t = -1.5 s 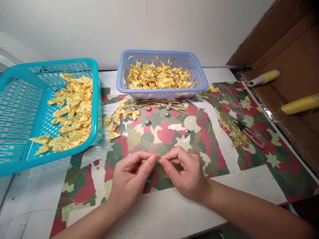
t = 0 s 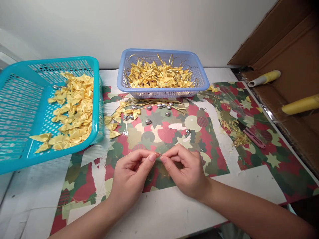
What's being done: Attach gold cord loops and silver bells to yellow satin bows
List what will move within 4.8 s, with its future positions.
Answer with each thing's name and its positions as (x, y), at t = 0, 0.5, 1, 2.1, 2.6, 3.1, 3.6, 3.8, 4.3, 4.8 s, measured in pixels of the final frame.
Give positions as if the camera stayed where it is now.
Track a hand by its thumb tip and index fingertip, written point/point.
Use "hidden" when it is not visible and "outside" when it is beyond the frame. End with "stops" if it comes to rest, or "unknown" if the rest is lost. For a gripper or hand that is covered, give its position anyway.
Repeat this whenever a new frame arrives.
left hand: (155, 154)/(157, 162) (155, 155)/(156, 163) (155, 155)/(157, 163) (155, 154)/(155, 164) (155, 154)/(156, 164) (156, 155)/(157, 163) (156, 156)/(157, 163) (157, 156)/(157, 164) (159, 157)/(161, 166) (162, 157)/(163, 168)

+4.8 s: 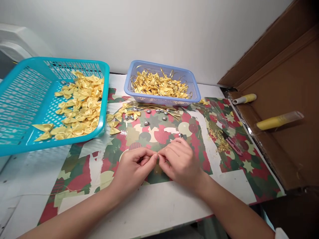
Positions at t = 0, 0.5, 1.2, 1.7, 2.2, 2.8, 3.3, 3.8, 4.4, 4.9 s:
thin gold thread: (158, 155) (161, 150) (169, 145) (156, 156) (155, 162) (158, 153) (155, 155) (154, 156) (156, 157) (160, 151)
sewing needle: hidden hidden hidden hidden (153, 174) hidden hidden hidden hidden (151, 164)
left hand: (157, 155)/(156, 164) (156, 156)/(153, 166) (154, 156)/(151, 163) (148, 155)/(146, 163) (151, 158)/(149, 167) (151, 152)/(154, 155) (149, 152)/(149, 151) (149, 152)/(148, 151) (158, 159)/(155, 163) (156, 158)/(147, 168)
right hand: (162, 154)/(162, 163) (172, 144)/(171, 152) (188, 134)/(186, 139) (184, 143)/(180, 145) (159, 162)/(159, 165) (163, 152)/(165, 159) (162, 154)/(165, 161) (156, 158)/(153, 156) (159, 155)/(159, 162) (172, 149)/(173, 155)

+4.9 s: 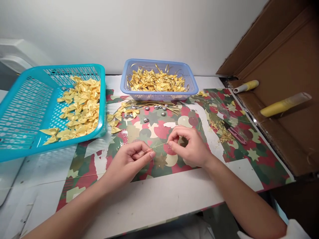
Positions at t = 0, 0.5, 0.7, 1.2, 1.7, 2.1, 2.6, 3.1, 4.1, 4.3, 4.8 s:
thin gold thread: (159, 145) (156, 151) (158, 149) (165, 142) (165, 141) (169, 135) (162, 149) (171, 150) (130, 215) (122, 217) (143, 173)
sewing needle: (152, 158) (155, 164) (155, 164) (152, 159) (146, 155) hidden hidden hidden hidden hidden hidden
left hand: (156, 151)/(148, 162) (158, 155)/(152, 166) (158, 156)/(152, 166) (154, 150)/(143, 161) (149, 145)/(142, 154) (151, 144)/(144, 153) (158, 153)/(144, 160) (131, 166)/(114, 173) (131, 228)/(117, 201) (124, 213)/(122, 199) (131, 180)/(147, 177)
right hand: (171, 142)/(172, 148) (162, 147)/(161, 150) (164, 144)/(167, 152) (183, 131)/(185, 136) (190, 134)/(194, 138) (187, 126)/(189, 129) (168, 141)/(183, 149) (217, 123)/(225, 133) (130, 226)/(116, 230) unknown

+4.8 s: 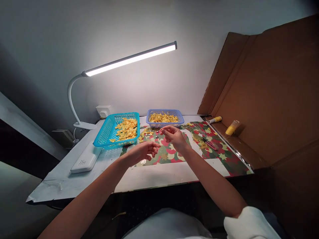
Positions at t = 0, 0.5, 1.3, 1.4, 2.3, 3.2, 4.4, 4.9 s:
thin gold thread: (159, 138) (164, 135) (159, 141) (157, 141) (174, 116) (175, 119) (178, 127) (179, 129)
sewing needle: hidden hidden (179, 112) (179, 112) (174, 99) (178, 91) (185, 89) (186, 89)
left hand: (155, 142)/(159, 147) (154, 146)/(153, 152) (141, 164)/(137, 170) (137, 163)/(134, 169) (177, 115)/(176, 121) unknown
right hand: (161, 130)/(161, 131) (170, 118)/(172, 119) (177, 112)/(178, 114) (177, 112)/(178, 114) (172, 101)/(174, 103) (175, 92)/(175, 94) (182, 89)/(180, 90) (183, 89)/(182, 90)

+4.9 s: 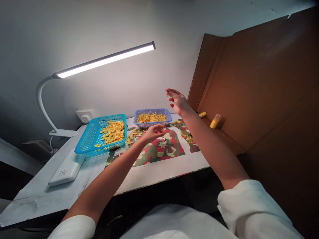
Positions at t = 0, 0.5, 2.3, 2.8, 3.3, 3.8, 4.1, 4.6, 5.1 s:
thin gold thread: (165, 127) (166, 130) (166, 131) (159, 144) (149, 154) stops
sewing needle: (168, 88) (169, 86) (168, 85) (169, 110) hidden hidden hidden hidden hidden
left hand: (165, 131)/(166, 128) (164, 133)/(165, 131) (165, 136)/(166, 134) (153, 161)/(152, 167) (125, 169)/(126, 164) (138, 169)/(140, 168) (131, 175)/(137, 166) (135, 167)/(133, 171) (134, 160)/(132, 166)
right hand: (165, 88)/(164, 89) (166, 87)/(164, 88) (165, 85)/(164, 87) (167, 110)/(169, 111) (170, 126)/(172, 126) (171, 129)/(173, 128) stops

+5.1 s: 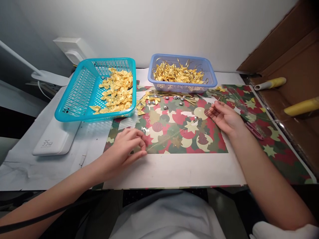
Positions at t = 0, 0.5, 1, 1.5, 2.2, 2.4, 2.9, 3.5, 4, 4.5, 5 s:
thin gold thread: (170, 137) (170, 137) (170, 137) (172, 139) (180, 134) (210, 99) (164, 141) (180, 121) (182, 129) (184, 124) (174, 131)
sewing needle: hidden hidden hidden hidden (220, 86) (253, 59) hidden hidden hidden hidden hidden
left hand: (145, 148)/(142, 154) (143, 152)/(139, 155) (139, 161)/(144, 156) (141, 166)/(150, 155) (207, 114)/(209, 111) (197, 112)/(188, 127) outside (180, 119)/(185, 131) (175, 128)/(171, 130) (171, 127)/(166, 138) (170, 129)/(165, 139)
right hand: (212, 101)/(216, 104) (212, 102)/(216, 104) (213, 101)/(217, 104) (213, 101)/(216, 104) (222, 85)/(222, 84) (240, 62)/(243, 66) (164, 109)/(166, 110) (189, 115)/(179, 117) (189, 127)/(195, 139) (200, 121)/(200, 125) (184, 130)/(186, 134)

